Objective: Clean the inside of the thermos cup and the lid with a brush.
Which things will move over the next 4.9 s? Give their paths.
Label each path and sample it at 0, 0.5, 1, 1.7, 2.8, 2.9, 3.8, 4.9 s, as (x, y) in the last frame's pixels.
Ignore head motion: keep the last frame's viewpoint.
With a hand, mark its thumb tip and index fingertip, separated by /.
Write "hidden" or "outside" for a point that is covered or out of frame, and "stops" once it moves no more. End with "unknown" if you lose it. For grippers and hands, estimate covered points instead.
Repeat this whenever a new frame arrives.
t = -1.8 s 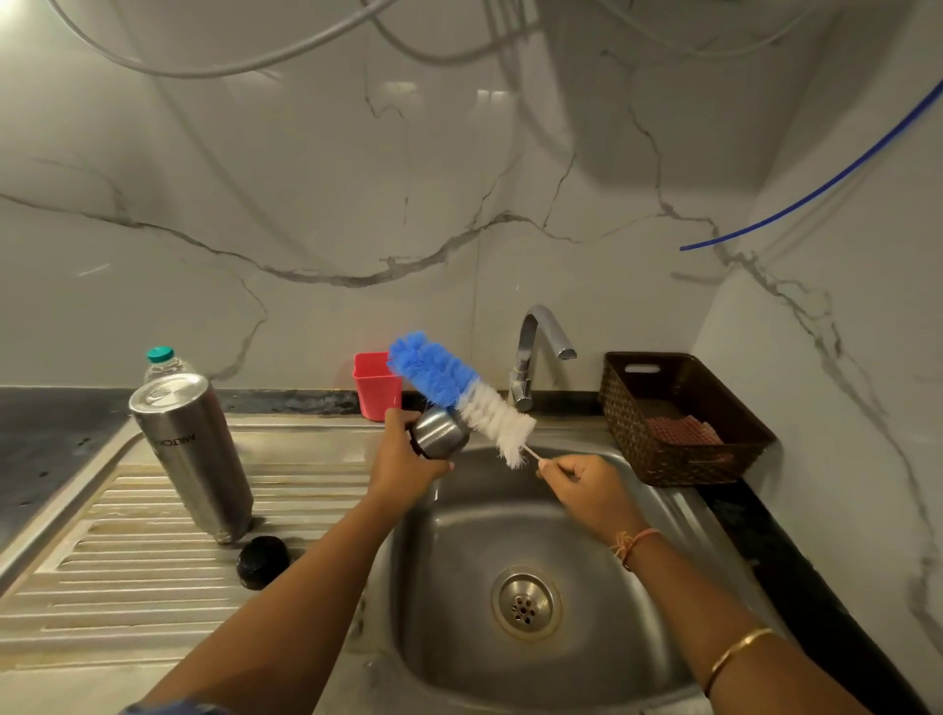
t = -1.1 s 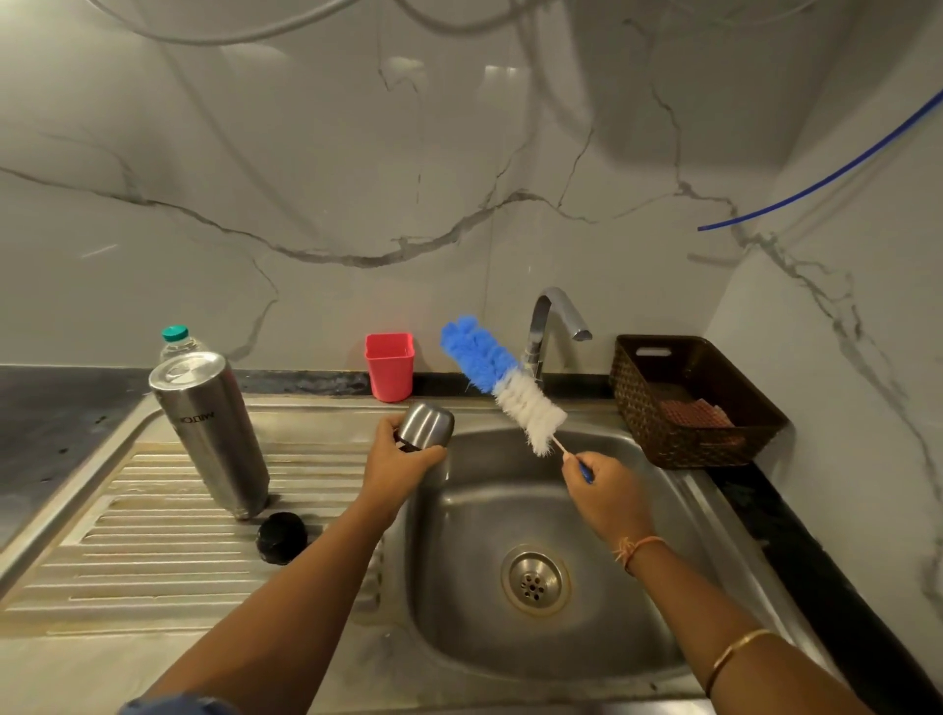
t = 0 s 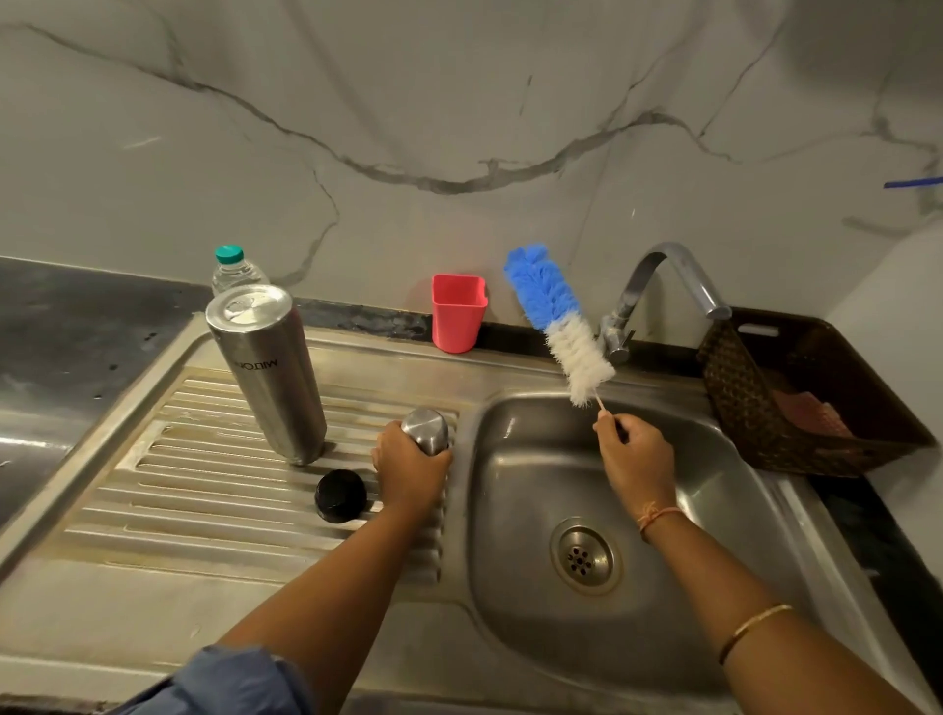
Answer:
blue and white bottle brush: (585, 372) (582, 372) (578, 359) (554, 268) (474, 246) (478, 247) (474, 261) (479, 261)
left hand: (451, 453)/(414, 435) (452, 455)/(382, 417) (457, 483)/(421, 422) (443, 512)/(446, 470) (441, 522)/(454, 520) (439, 526)/(452, 521) (435, 506)/(449, 461) (383, 569)/(400, 552)
right hand: (603, 413)/(600, 445) (601, 414)/(599, 445) (612, 412)/(612, 440) (613, 268)/(610, 272) (498, 211)/(498, 210) (503, 208)/(497, 198) (502, 227)/(469, 210) (496, 487)/(488, 476)

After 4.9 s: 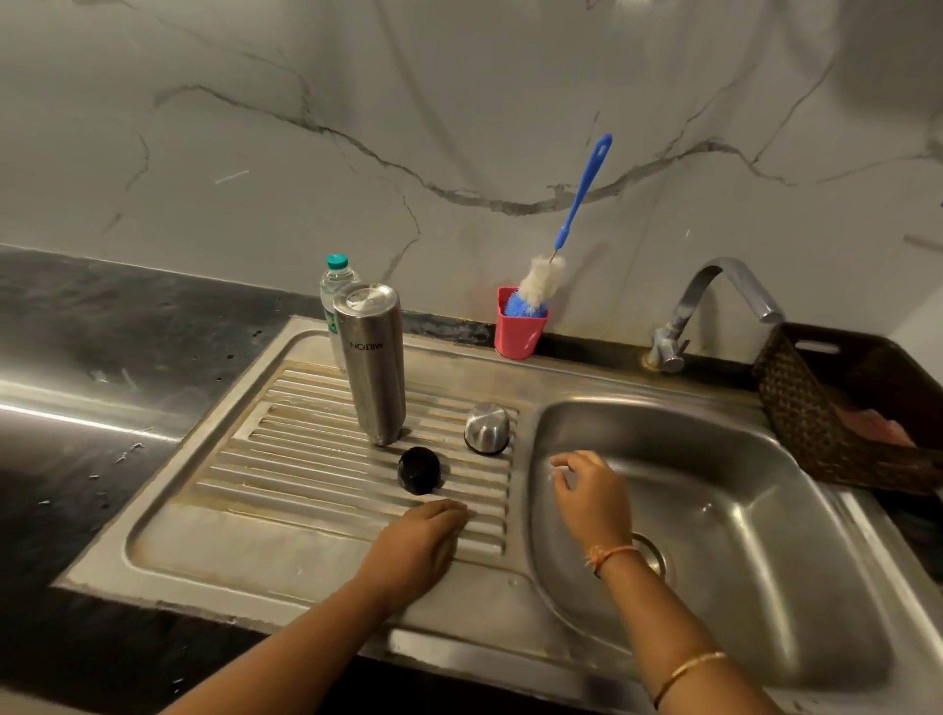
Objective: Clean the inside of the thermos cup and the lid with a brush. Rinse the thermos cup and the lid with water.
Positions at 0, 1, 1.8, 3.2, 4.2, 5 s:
tall steel thermos bottle: (374, 366) (374, 366) (372, 367) (671, 544) (745, 420) (731, 412)
left hand: (459, 533)/(472, 524) (402, 515)/(406, 496) (387, 408)/(368, 367) (686, 513)/(690, 536) (696, 346)/(683, 324) (674, 344)/(678, 349)
right hand: (559, 471)/(552, 462) (511, 516)/(504, 504) (499, 513)/(504, 497) (787, 518)/(757, 505) (727, 362)/(742, 354) (712, 359)/(721, 353)

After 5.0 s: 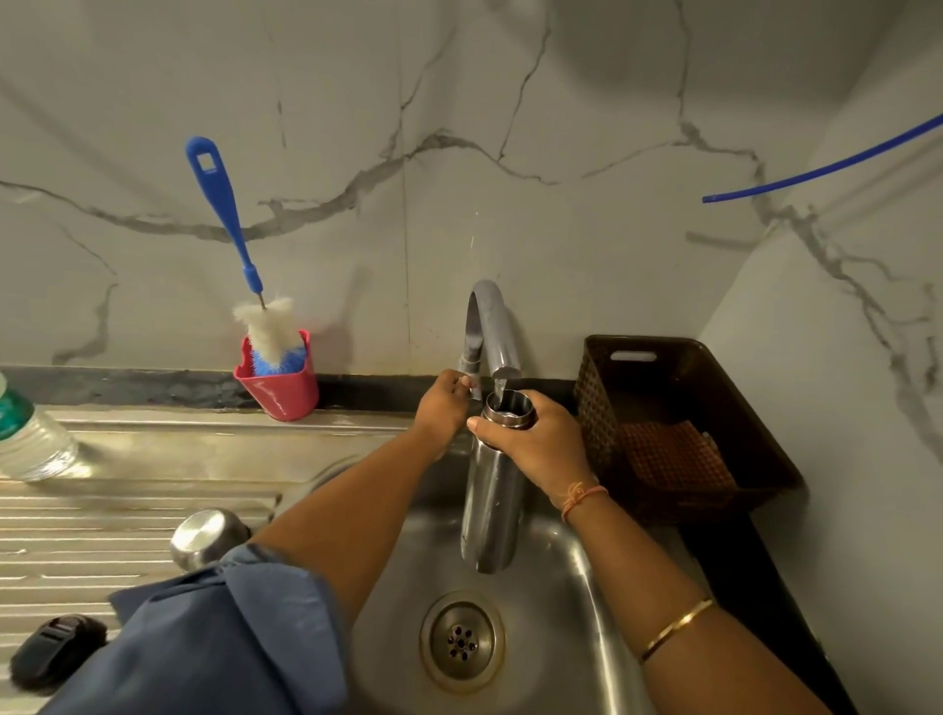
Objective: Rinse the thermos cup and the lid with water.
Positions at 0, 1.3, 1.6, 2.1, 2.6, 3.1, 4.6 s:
tall steel thermos bottle: (495, 485) (488, 491) (490, 488) (475, 491) (487, 503) (521, 548) (433, 471)
left hand: (463, 383)/(469, 387) (467, 375)/(478, 384) (461, 371)/(447, 365) (510, 515)/(480, 441) (517, 504)/(487, 449) (521, 480)/(509, 487) (385, 435)/(384, 449)
right hand: (470, 418)/(492, 401) (459, 431)/(478, 409) (461, 434)/(477, 412) (457, 426)/(475, 409) (461, 419)/(481, 409) (489, 436)/(490, 439) (433, 510)/(435, 424)

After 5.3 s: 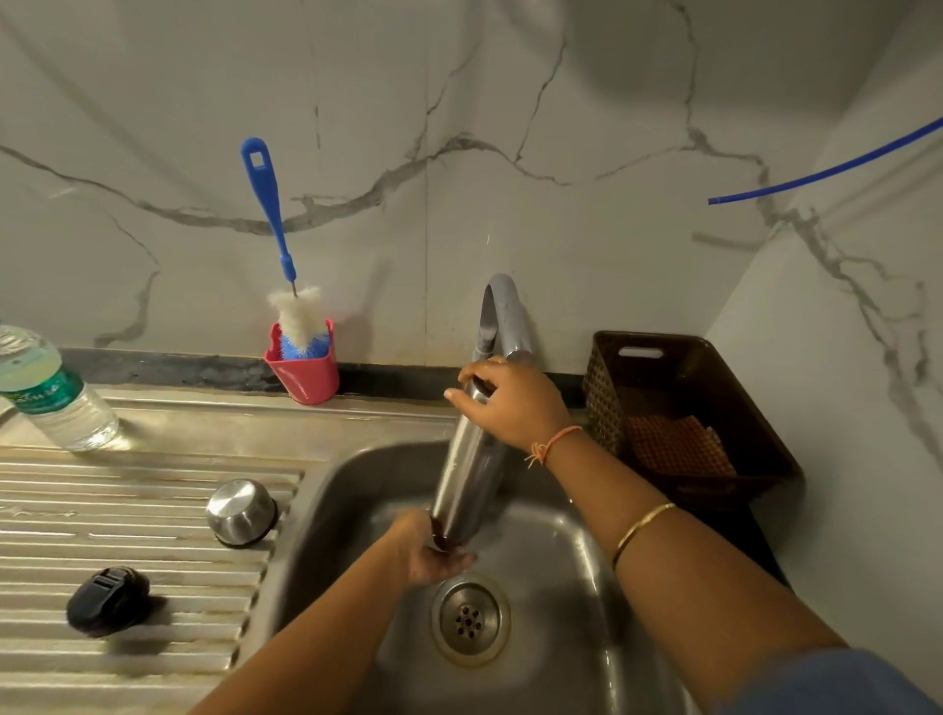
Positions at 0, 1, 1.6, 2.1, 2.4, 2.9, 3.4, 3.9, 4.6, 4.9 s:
tall steel thermos bottle: (471, 460) (484, 466) (482, 433) (495, 473) (488, 457) (455, 431) (473, 445) (493, 464) (488, 461) (485, 475)
left hand: (440, 521)/(459, 527) (523, 473)/(480, 427) (517, 434)/(469, 400) (521, 454)/(490, 421) (502, 418)/(469, 400) (462, 407)/(428, 410) (445, 434)/(460, 463) (466, 510)/(449, 514) (520, 507)/(457, 429) (517, 490)/(479, 451)
right hand: (448, 388)/(460, 377) (464, 410)/(459, 378) (495, 402)/(487, 387) (520, 385)/(497, 371) (504, 439)/(492, 421) (470, 510)/(490, 435) (487, 407)/(517, 376) (469, 395)/(501, 371) (468, 400)/(497, 370) (469, 382)/(491, 369)

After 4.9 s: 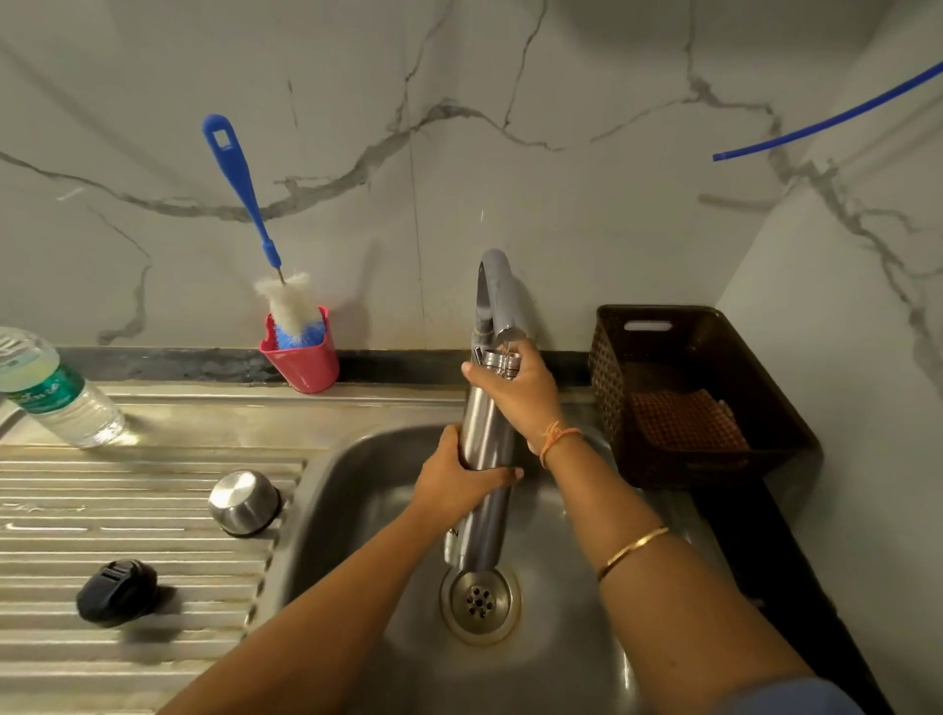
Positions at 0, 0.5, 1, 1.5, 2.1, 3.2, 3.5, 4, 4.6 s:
tall steel thermos bottle: (485, 458) (494, 507) (473, 428) (488, 431) (488, 437) (481, 438) (489, 470) (446, 469) (415, 494)
left hand: (518, 472)/(479, 434) (517, 455)/(512, 484) (486, 406)/(519, 440) (486, 417)/(523, 455) (520, 446)/(492, 417) (459, 436)/(494, 479) (465, 526)/(435, 464) (412, 487)/(372, 448) (420, 519)/(407, 403)
right hand: (464, 364)/(487, 349) (484, 387)/(487, 385) (487, 391)/(471, 410) (463, 409)/(477, 379) (488, 338)/(472, 336) (469, 369)/(491, 360) (462, 381)/(481, 379) (527, 442)/(518, 459) (393, 551)/(417, 431)

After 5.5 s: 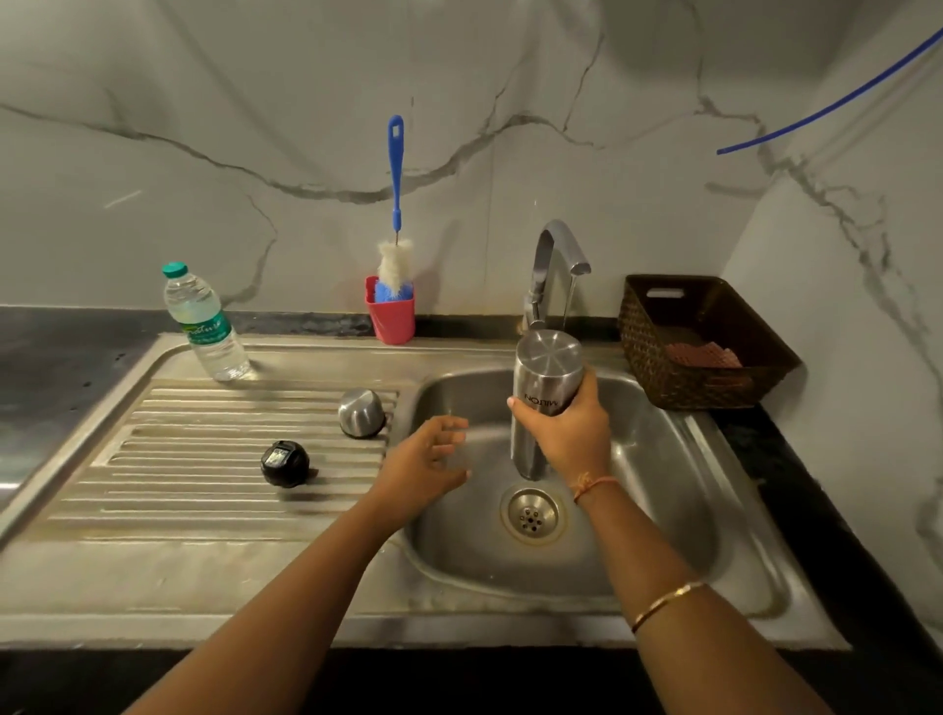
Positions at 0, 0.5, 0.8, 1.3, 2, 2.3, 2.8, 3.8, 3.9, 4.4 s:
tall steel thermos bottle: (542, 402) (450, 429) (252, 437) (147, 373) (243, 346) stops
black thermos lid: (286, 463) (286, 463) (286, 463) (286, 463) (286, 463) (286, 463) (286, 463) (521, 401) (539, 385) (548, 342)
left hand: (469, 477)/(467, 428) (429, 511)/(409, 431) (288, 509)/(273, 428) (181, 423)/(162, 366) (254, 391)/(251, 344) (253, 395)/(253, 347) (279, 484)/(244, 425) (538, 414)/(511, 381) (552, 396)/(528, 369) (544, 322)/(562, 320)
right hand: (508, 400)/(556, 366) (421, 428)/(465, 368) (218, 433)/(268, 360) (202, 418)/(230, 393) (376, 450)/(369, 442) (367, 455)/(366, 443) (373, 467)/(372, 446) (535, 394)/(530, 398) (552, 377)/(547, 378) (548, 316)/(544, 311)

